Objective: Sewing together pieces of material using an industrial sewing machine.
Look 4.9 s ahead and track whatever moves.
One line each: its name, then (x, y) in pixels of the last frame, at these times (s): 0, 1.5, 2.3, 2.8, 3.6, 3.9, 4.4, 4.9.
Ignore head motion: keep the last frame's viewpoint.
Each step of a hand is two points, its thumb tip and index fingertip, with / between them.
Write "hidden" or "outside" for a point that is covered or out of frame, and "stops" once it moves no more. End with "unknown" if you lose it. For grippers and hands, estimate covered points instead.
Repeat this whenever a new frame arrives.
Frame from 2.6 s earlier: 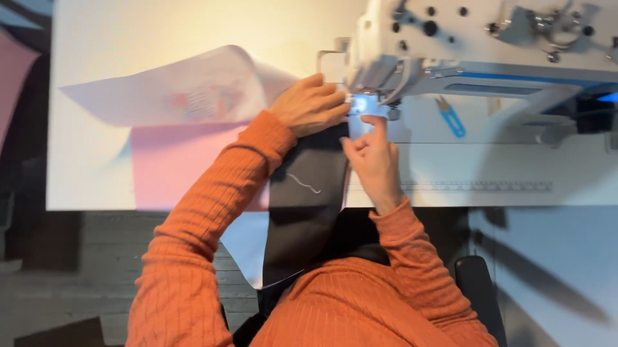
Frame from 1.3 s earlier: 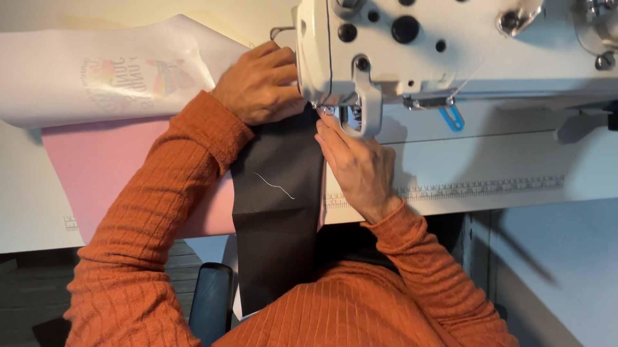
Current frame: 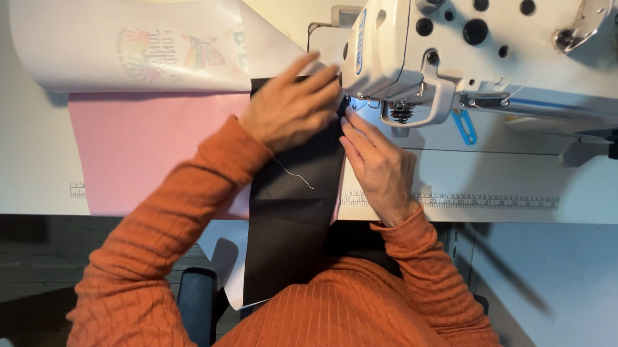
pink, white and black fabric panel: (217, 140) (223, 149) (223, 146) (227, 148) (225, 162) (227, 166) (225, 171) (228, 153)
left hand: (331, 119)/(327, 100) (334, 135)/(339, 102) (335, 137)/(338, 103) (336, 133)/(339, 98) (243, 231)/(251, 228) (297, 218)/(305, 206) (300, 193)/(311, 174) (269, 158)/(274, 147)
right hand: (342, 140)/(345, 121) (520, 169)/(531, 158) (521, 166)/(565, 148) (524, 172)/(570, 154) (308, 269)/(317, 252) (316, 273)/(310, 265) (318, 287)/(332, 283) (343, 196)/(361, 167)

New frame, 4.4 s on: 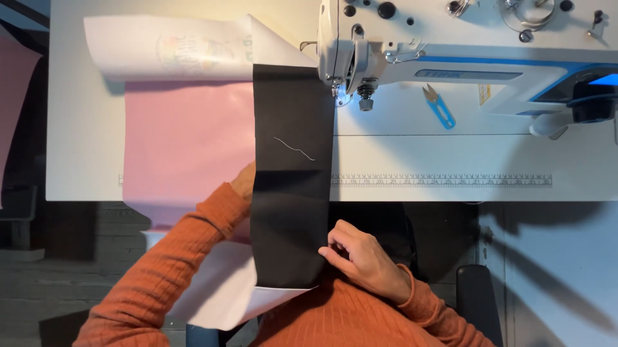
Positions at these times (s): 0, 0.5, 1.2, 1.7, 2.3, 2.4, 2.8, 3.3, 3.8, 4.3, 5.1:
pink, white and black fabric panel: (239, 149) (243, 143) (243, 143) (239, 144) (232, 142) (233, 142) (234, 142) (234, 139) (232, 134) (232, 126) (234, 122)
left hand: (303, 170)/(310, 152) (279, 155)/(283, 145) (291, 158)/(295, 151) (259, 161)/(263, 159) (315, 139)/(330, 111) (315, 140)/(330, 111) (313, 143)/(333, 116) (313, 145)/(329, 118) (315, 148)/(330, 114) (314, 131)/(330, 99) (311, 134)/(321, 108)
right hand: (321, 252)/(334, 250) (338, 167)/(352, 143) (331, 168)/(339, 134) (327, 171)/(337, 141) (325, 175)/(338, 141) (325, 175)/(337, 144) (328, 173)/(337, 145) (327, 175)/(339, 145) (327, 171)/(339, 140) (327, 156)/(339, 124) (330, 147)/(343, 115)

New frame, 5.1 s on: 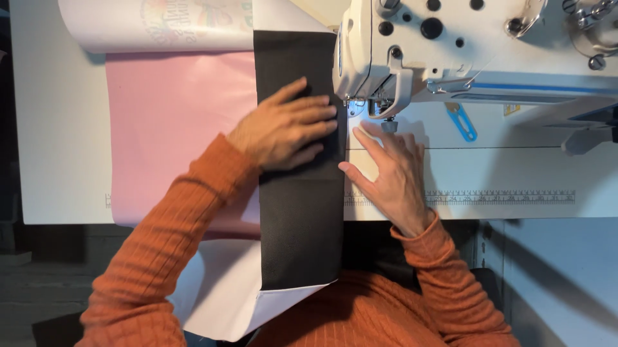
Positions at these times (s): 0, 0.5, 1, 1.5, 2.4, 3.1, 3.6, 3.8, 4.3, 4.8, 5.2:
pink, white and black fabric panel: (234, 137) (241, 151) (244, 148) (241, 148) (240, 141) (235, 136) (236, 127) (236, 119) (234, 105) (237, 112) (239, 120)
left hand: (319, 149)/(331, 120) (297, 216)/(310, 189) (314, 199)/(327, 172) (317, 193)/(330, 174) (331, 166)/(350, 131) (328, 164)/(346, 136) (327, 150)/(345, 117) (328, 140)/(347, 109) (326, 122)/(336, 95) (259, 142)/(244, 151) (309, 190)/(319, 174)
right hand: (341, 165)/(356, 130) (342, 195)/(352, 166) (338, 201)/(356, 161) (337, 204)/(349, 163) (335, 203)/(348, 163) (340, 210)/(349, 166) (341, 190)/(350, 146) (340, 181)/(350, 138) (340, 162)/(350, 121) (345, 189)/(359, 152) (343, 196)/(361, 157)

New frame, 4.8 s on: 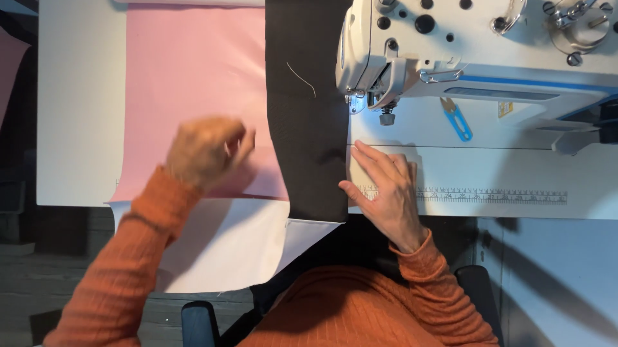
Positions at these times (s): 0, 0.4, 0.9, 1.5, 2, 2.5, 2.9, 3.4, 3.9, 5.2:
pink, white and black fabric panel: (239, 108) (241, 116) (246, 111) (237, 111) (235, 112) (238, 102) (239, 85) (238, 74) (241, 80) (241, 89)
left hand: (260, 137)/(245, 146) (307, 186)/(317, 170) (306, 187)/(318, 173) (278, 187)/(280, 177) (329, 158)/(346, 129) (325, 156)/(343, 130) (325, 135)/(339, 114) (324, 127)/(339, 111) (318, 150)/(341, 130) (316, 183)/(338, 167)
right hand: (342, 185)/(356, 149) (340, 192)/(358, 155) (337, 195)/(354, 154) (337, 199)/(348, 159) (337, 197)/(347, 160) (337, 193)/(347, 153) (339, 173)/(350, 130) (338, 163)/(355, 119) (338, 175)/(349, 143) (342, 180)/(350, 146)

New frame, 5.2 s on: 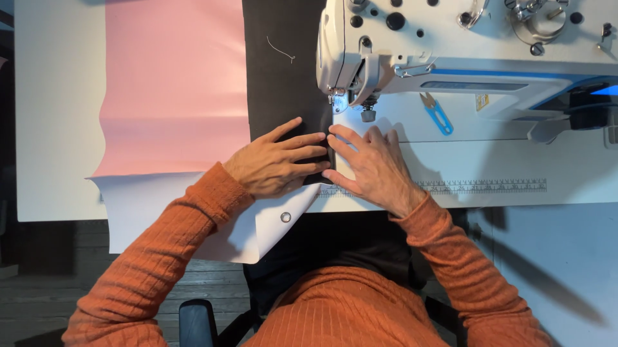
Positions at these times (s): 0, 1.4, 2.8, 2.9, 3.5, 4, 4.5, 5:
pink, white and black fabric panel: (222, 91) (224, 87) (225, 79) (223, 76) (218, 60) (219, 55) (215, 73) (222, 105)
left hand: (304, 178)/(324, 161) (319, 184)/(327, 151) (318, 156)/(328, 120) (318, 154)/(327, 116) (317, 134)/(323, 100) (316, 126)/(323, 93) (317, 66)/(320, 20) (283, 33)/(280, 33)
right hand: (329, 174)/(334, 140) (335, 179)/(336, 156) (335, 162)/(337, 141) (335, 159)/(336, 137) (333, 141)/(336, 120) (332, 136)/(336, 117) (338, 136)/(335, 116) (343, 142)/(333, 127)

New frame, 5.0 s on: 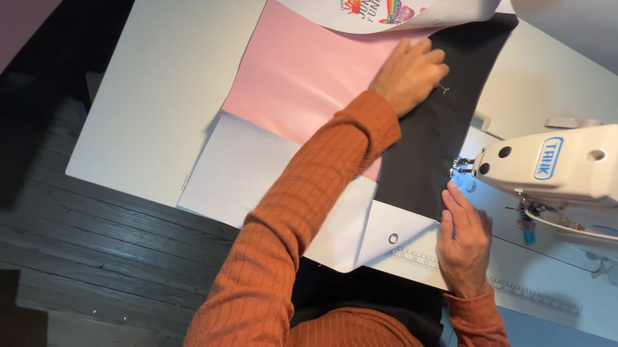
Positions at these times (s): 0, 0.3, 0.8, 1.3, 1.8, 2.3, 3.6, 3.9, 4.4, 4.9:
pink, white and black fabric panel: (338, 111) (332, 107) (360, 121) (353, 119) (345, 107) (356, 113) (416, 100) (432, 105) (439, 100) (442, 90)
loose white thread: (441, 89) (439, 67) outside hidden hidden hidden hidden hidden hidden hidden
left hand: (437, 82)/(432, 80) (438, 59)/(432, 58) outside (35, 243)/outside (76, 252)/outside (131, 256)/(4, 296) (455, 196)/(457, 180) (479, 207)/(480, 186) (474, 190)/(474, 177) (468, 192)/(471, 178)
right hand: (445, 213)/(443, 194) (440, 211)/(438, 192) (435, 214)/(438, 197) (400, 220)/(411, 195) (394, 216)/(407, 188) (403, 218)/(417, 190) (461, 204)/(474, 190) (462, 204)/(471, 190) (467, 191)/(480, 182) (472, 198)/(480, 183)

